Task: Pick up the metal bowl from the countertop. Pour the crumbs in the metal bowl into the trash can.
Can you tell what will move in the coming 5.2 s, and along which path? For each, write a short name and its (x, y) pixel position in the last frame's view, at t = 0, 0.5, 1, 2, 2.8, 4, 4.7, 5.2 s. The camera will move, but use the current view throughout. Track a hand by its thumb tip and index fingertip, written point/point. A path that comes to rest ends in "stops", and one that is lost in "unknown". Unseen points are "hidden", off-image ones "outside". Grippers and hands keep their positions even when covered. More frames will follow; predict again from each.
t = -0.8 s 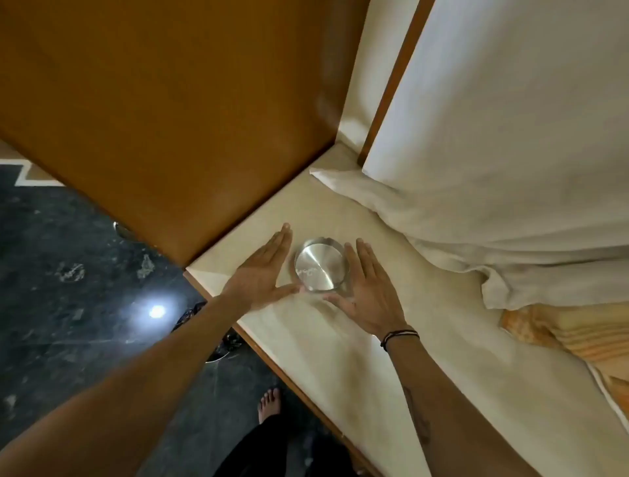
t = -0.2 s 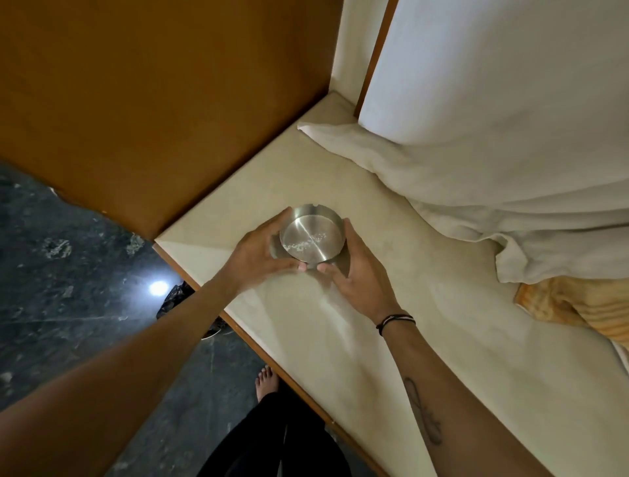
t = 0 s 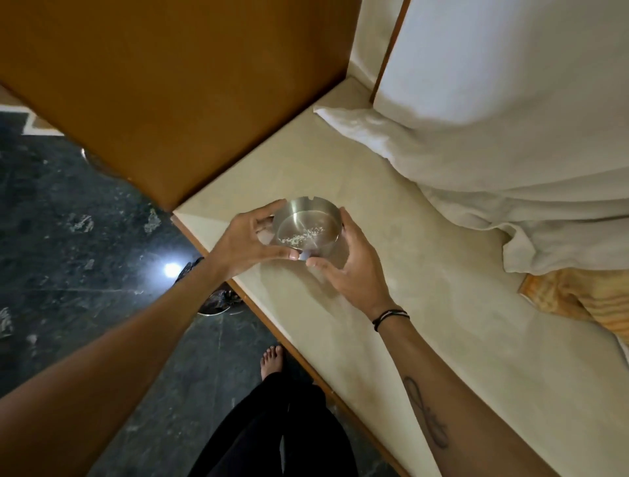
round metal bowl: (307, 227) (169, 296) (142, 310) (204, 289) (215, 282) (213, 287) stops
small white crumbs: (303, 236) (173, 304) (146, 315) hidden hidden hidden hidden hidden
left hand: (294, 262)/(287, 204) (175, 339)/(151, 276) (133, 339)/(129, 298) (192, 289)/(191, 286) (192, 279)/(201, 280) (193, 287)/(204, 287) (194, 289)/(205, 287) (198, 288)/(207, 286)
right hand: (304, 257)/(338, 207) (164, 343)/(191, 265) (137, 340)/(157, 288) (209, 279)/(219, 288) (206, 294)/(204, 265) (211, 314)/(196, 285) (203, 316)/(200, 279) (205, 309)/(196, 277)

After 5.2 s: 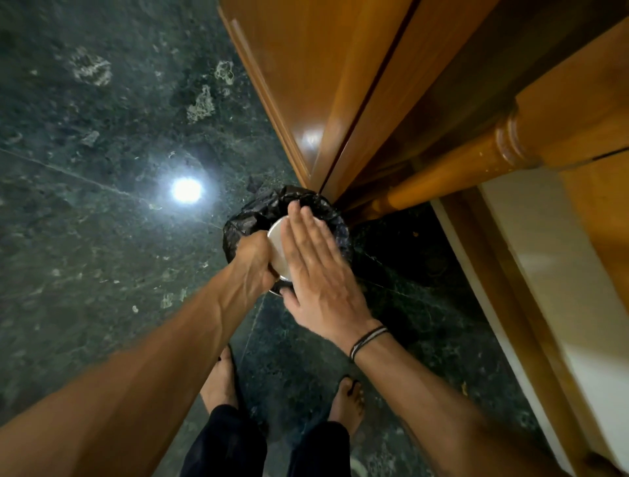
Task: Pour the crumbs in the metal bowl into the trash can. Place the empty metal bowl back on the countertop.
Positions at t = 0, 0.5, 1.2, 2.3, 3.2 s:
round metal bowl: (297, 248) (297, 246) (290, 262) hidden hidden
left hand: (272, 238)/(282, 238) (266, 245)/(278, 244) (241, 217)/(271, 241) unknown
right hand: (289, 288)/(295, 221) (292, 299)/(286, 237) (300, 205)/(307, 249) unknown

